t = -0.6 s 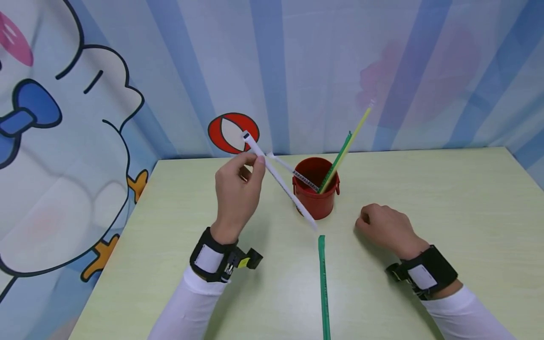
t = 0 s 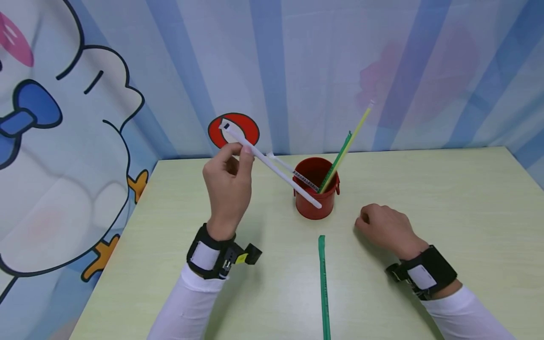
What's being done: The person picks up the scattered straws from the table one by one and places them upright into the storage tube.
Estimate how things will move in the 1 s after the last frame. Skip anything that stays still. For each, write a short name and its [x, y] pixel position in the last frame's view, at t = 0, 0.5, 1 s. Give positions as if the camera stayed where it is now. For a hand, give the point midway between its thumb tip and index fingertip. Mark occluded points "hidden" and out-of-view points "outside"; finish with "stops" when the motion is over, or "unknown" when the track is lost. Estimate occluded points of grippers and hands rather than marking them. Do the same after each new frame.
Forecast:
white paper-wrapped straw: [272, 166] [262, 153] [280, 161]
left hand: [251, 151] [243, 143] [258, 146]

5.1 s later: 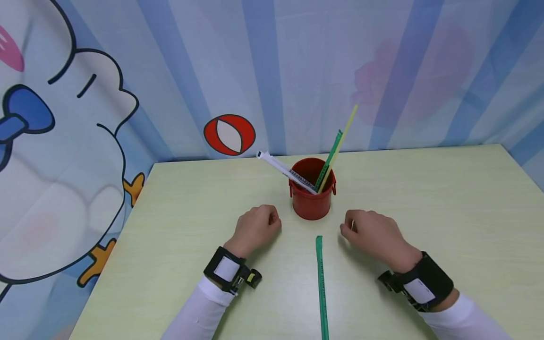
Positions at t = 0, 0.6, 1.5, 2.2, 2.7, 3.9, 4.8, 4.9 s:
green paper-wrapped straw: [322, 295] [322, 295] [342, 287] [345, 258] [347, 232] [348, 165] [350, 131] [348, 133]
right hand: [340, 227] [322, 261] [334, 253] [344, 228] [348, 207] [352, 152] [356, 122] [353, 123]

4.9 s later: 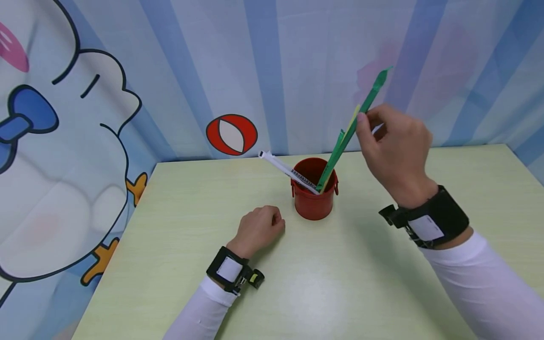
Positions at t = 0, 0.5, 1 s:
green paper-wrapped straw: [350, 133] [334, 154] hidden
right hand: [356, 123] [337, 141] unknown

